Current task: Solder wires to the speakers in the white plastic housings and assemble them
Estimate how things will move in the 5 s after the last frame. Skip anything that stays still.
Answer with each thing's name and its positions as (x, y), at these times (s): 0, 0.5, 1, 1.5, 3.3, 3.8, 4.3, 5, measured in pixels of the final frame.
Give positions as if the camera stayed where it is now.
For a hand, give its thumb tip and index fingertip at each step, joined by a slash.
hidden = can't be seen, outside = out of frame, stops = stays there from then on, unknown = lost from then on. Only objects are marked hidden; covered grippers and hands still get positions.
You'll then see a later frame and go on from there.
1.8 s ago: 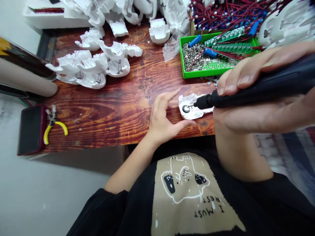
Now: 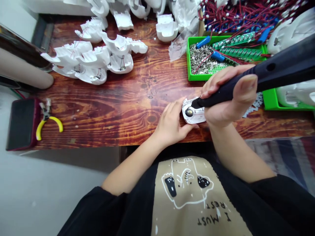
black electric screwdriver: (261, 77) (263, 72) outside outside hidden hidden hidden hidden
white plastic housing with speaker: (197, 111) (197, 112) (203, 113) (204, 119) (205, 125) (205, 125) (205, 125) (205, 121)
left hand: (197, 125)/(188, 99) (196, 125)/(189, 98) (196, 130)/(190, 100) (196, 135)/(192, 102) (194, 117)/(189, 107) (193, 118)/(188, 108) (194, 120)/(195, 115) (205, 130)/(197, 99)
right hand: (250, 75)/(222, 88) (241, 84)/(217, 89) unknown

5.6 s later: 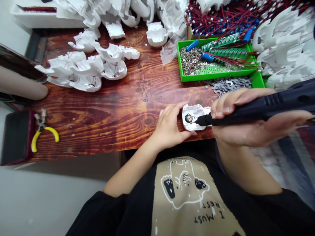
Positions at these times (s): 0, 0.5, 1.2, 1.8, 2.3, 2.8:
black electric screwdriver: (263, 108) (257, 109) (279, 101) (281, 75) hidden hidden
white plastic housing with speaker: (198, 117) (198, 117) (197, 116) (196, 113) (97, 40) outside
left hand: (195, 134)/(189, 105) (195, 135)/(189, 105) (196, 136)/(190, 103) (198, 134)/(189, 103) (130, 86)/(97, 62) unknown
right hand: (310, 109)/(243, 110) (303, 114)/(241, 112) (268, 116)/(225, 111) (261, 109)/(221, 105) unknown

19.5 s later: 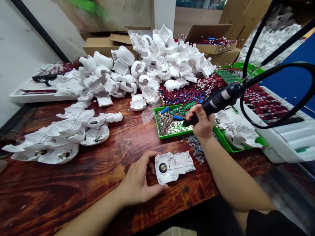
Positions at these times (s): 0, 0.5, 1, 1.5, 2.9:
black electric screwdriver: (214, 104) (215, 102) (216, 100) (218, 99) (197, 156)
left hand: (163, 184)/(158, 156) (165, 184)/(158, 156) (165, 186)/(159, 156) (167, 188)/(159, 157) (165, 161)/(160, 161)
right hand: (198, 104)/(193, 113) (198, 105)/(193, 113) (197, 103)/(195, 109) (198, 101)/(196, 108) (205, 143)/(191, 156)

